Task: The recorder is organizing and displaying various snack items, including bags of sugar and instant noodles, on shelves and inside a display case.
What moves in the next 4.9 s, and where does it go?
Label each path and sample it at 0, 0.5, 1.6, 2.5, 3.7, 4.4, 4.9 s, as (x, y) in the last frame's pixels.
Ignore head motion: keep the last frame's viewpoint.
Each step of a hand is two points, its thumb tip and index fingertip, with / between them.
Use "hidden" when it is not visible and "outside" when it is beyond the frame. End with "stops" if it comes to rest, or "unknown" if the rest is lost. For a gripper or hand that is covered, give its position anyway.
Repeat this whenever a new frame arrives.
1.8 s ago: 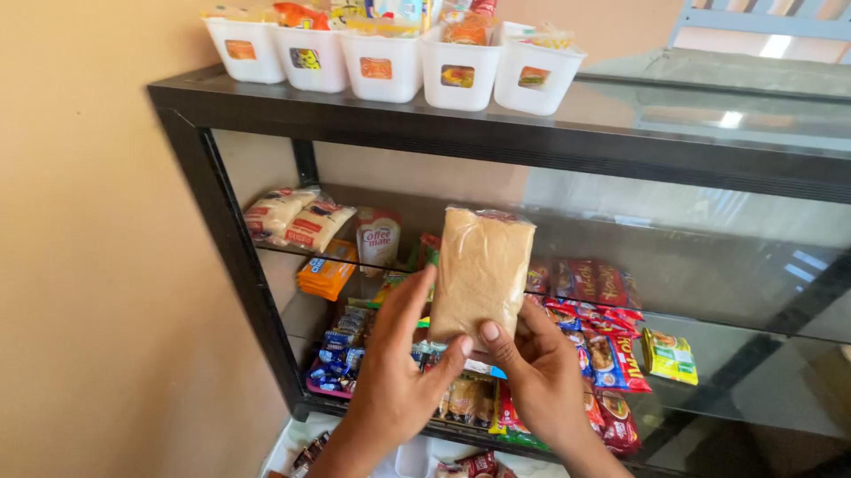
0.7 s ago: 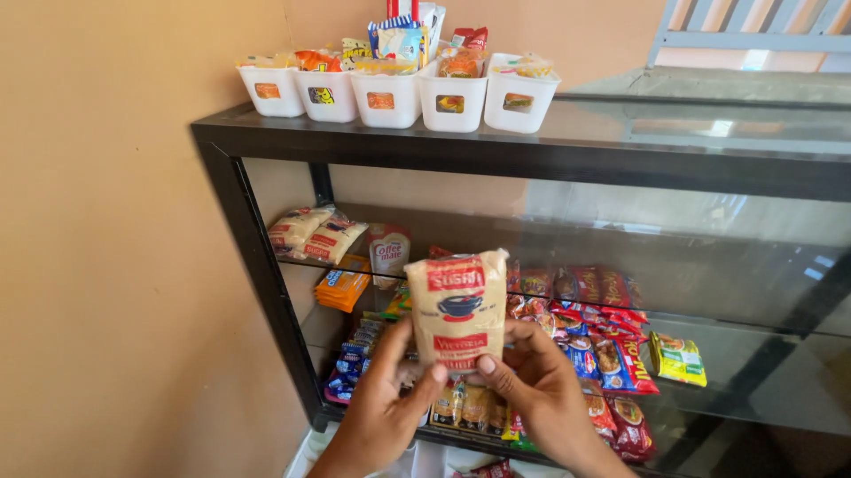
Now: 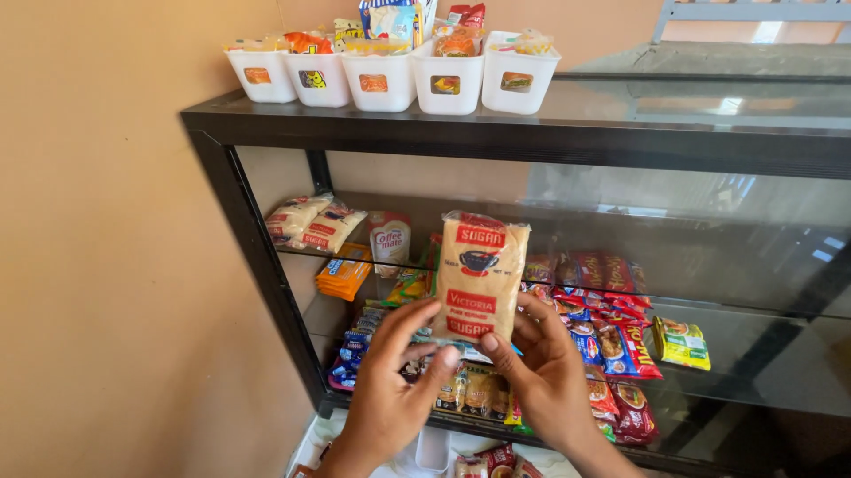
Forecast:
tan sugar bag with red label: (479, 280) (442, 293) (469, 285) (439, 281) (307, 223) stops
left hand: (451, 351)/(433, 300) (420, 337)/(438, 300) (470, 364)/(436, 295) (403, 292)/(431, 278) (336, 249)/(300, 207) (388, 332)/(379, 329) outside
right hand: (490, 340)/(501, 297) (476, 359)/(475, 320) (489, 348)/(495, 311) (460, 308)/(486, 256) (335, 218)/(335, 198) (390, 304)/(383, 297) outside

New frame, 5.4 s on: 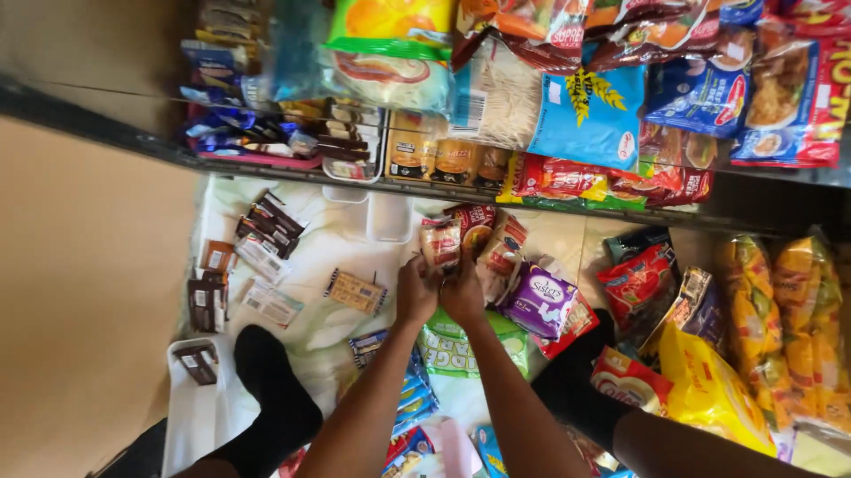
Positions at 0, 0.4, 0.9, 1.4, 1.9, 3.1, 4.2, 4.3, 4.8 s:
tan sugar bag with red label: (440, 246) (438, 266) (479, 302) hidden hidden hidden hidden hidden hidden
left hand: (441, 268)/(435, 259) (445, 282)/(431, 271) (466, 280)/(459, 237) unknown
right hand: (446, 274)/(465, 243) (447, 284)/(455, 266) (513, 210)/(500, 208) unknown

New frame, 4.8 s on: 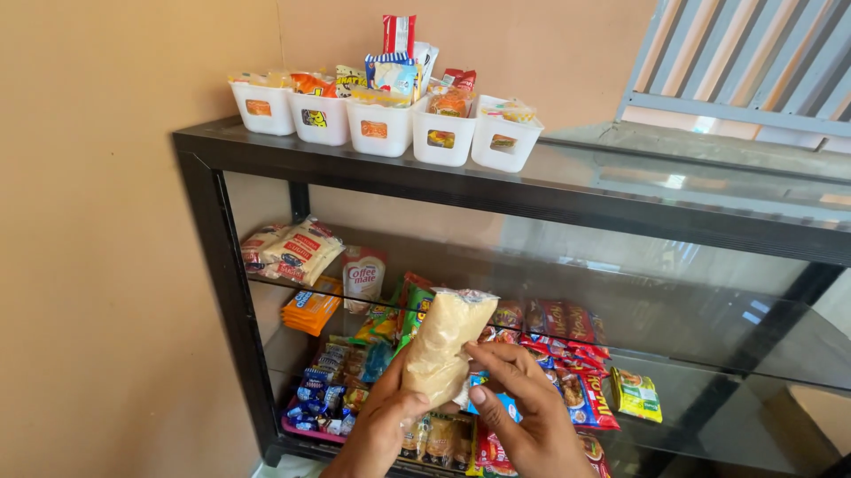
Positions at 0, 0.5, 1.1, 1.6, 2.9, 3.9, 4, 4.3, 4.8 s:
tan sugar bag with red label: (445, 347) (459, 370) (458, 383) (448, 355) (465, 379) (460, 323) (456, 323) (448, 313) (449, 329)
left hand: (422, 394)/(435, 337) (446, 409)/(461, 368) (462, 412)/(460, 369) (436, 377)/(437, 341) (456, 400)/(457, 372) (430, 377)/(420, 341) (424, 375)/(414, 341) (453, 398)/(425, 334) (434, 384)/(437, 339)
right hand: (474, 396)/(466, 353) (493, 369)/(487, 342) (501, 357)/(493, 348) (459, 384)/(454, 347) (506, 343)/(496, 339) (458, 383)/(464, 327) (455, 380)/(467, 325) (450, 386)/(464, 327) (458, 370)/(455, 338)

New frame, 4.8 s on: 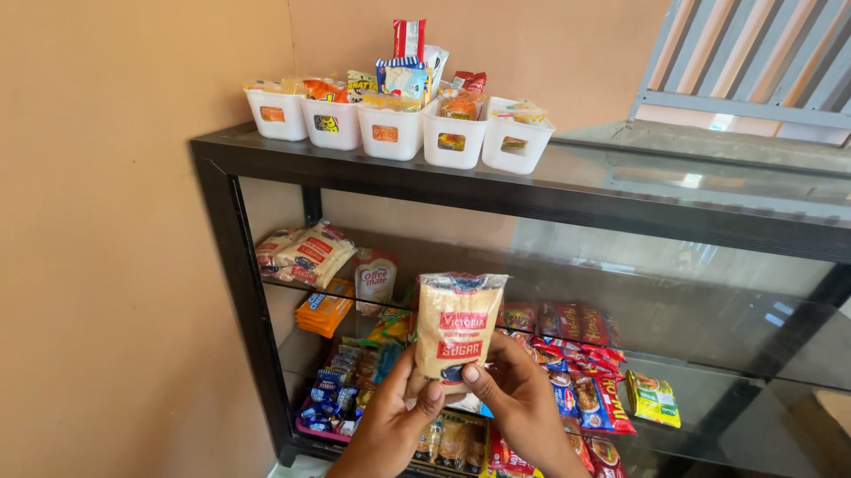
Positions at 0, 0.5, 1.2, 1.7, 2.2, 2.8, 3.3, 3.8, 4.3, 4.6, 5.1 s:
tan sugar bag with red label: (457, 329) (450, 332) (289, 225) (289, 237) (293, 237) (305, 234) stops
white sugar bag with red label: hidden hidden hidden hidden hidden outside outside outside outside (461, 473) (474, 333)
left hand: (443, 384)/(446, 339) (416, 367)/(407, 332) (297, 258)/(273, 229) (284, 259)/(277, 235) (307, 280)/(286, 238) (417, 456)/(413, 445) outside outside outside outside (468, 355)/(461, 322)
right hand: (467, 370)/(465, 339) (455, 357)/(497, 291) (304, 223)/(337, 190) (294, 226)/(312, 218) (312, 221)/(327, 221) (392, 337)/(387, 334) outside outside outside (483, 470)/(477, 477) (493, 285)/(481, 289)

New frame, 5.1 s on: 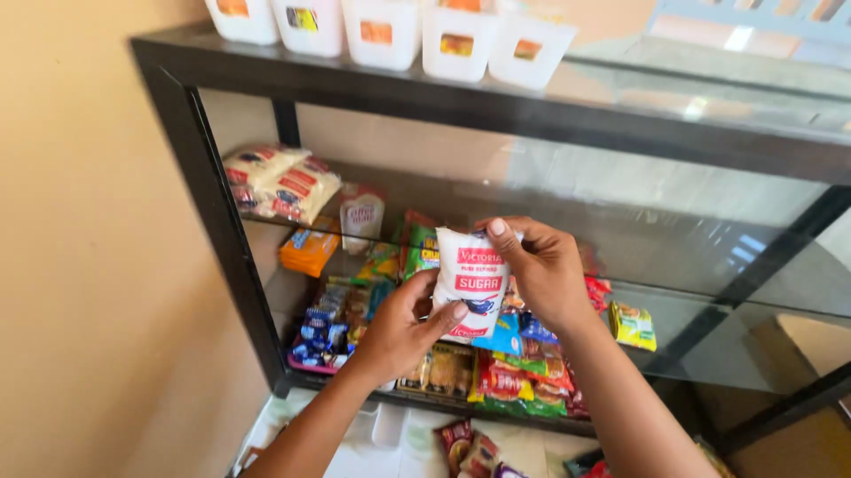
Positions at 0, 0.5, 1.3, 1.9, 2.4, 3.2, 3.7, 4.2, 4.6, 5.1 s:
white sugar bag with red label: (472, 283) (451, 314) (480, 298) (472, 287) (502, 280) (466, 258) (497, 283) (496, 310) (489, 302) (483, 261)
left hand: (464, 307)/(455, 269) (438, 286)/(453, 279) (472, 328)/(463, 302) (468, 314)/(461, 274) (472, 317)/(462, 273) (486, 316)/(451, 251) (461, 319)/(477, 284) (491, 344)/(481, 304) (481, 347)/(478, 311) (458, 313)/(447, 283)
right hand: (496, 227)/(479, 231) (471, 251)/(461, 248) (501, 330)/(499, 297) (484, 321)/(476, 295) (510, 307)/(502, 279) (512, 322)/(492, 272) (503, 306)/(494, 275) (524, 282)/(512, 264) (525, 280)/(509, 265) (496, 293)/(489, 262)

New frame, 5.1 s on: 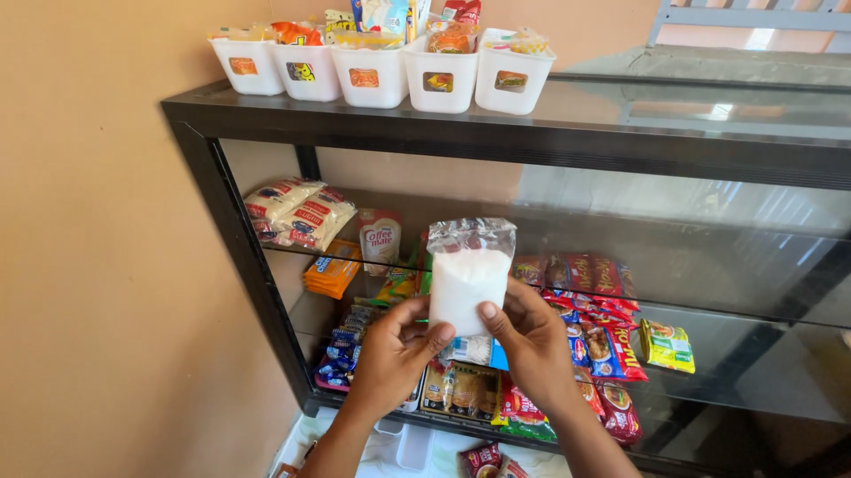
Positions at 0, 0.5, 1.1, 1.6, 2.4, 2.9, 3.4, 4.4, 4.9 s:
white sugar bag with red label: (469, 278) (474, 290) (461, 263) (440, 275) (465, 287) (439, 261) (347, 198) (350, 223) (340, 216)
left hand: (447, 328)/(442, 299) (447, 328)/(448, 303) (470, 334)/(444, 277) (434, 325)/(437, 287) (439, 320)/(430, 280) (417, 296)/(402, 261) (331, 229)/(311, 195) (335, 238)/(330, 214) (332, 236)/(323, 210)
right hand: (483, 309)/(479, 277) (469, 329)/(480, 280) (471, 332)/(485, 276) (464, 327)/(466, 292) (468, 324)/(473, 288) (448, 292)/(451, 262) (358, 203)/(370, 190) (349, 235)/(364, 214) (351, 243)/(363, 223)

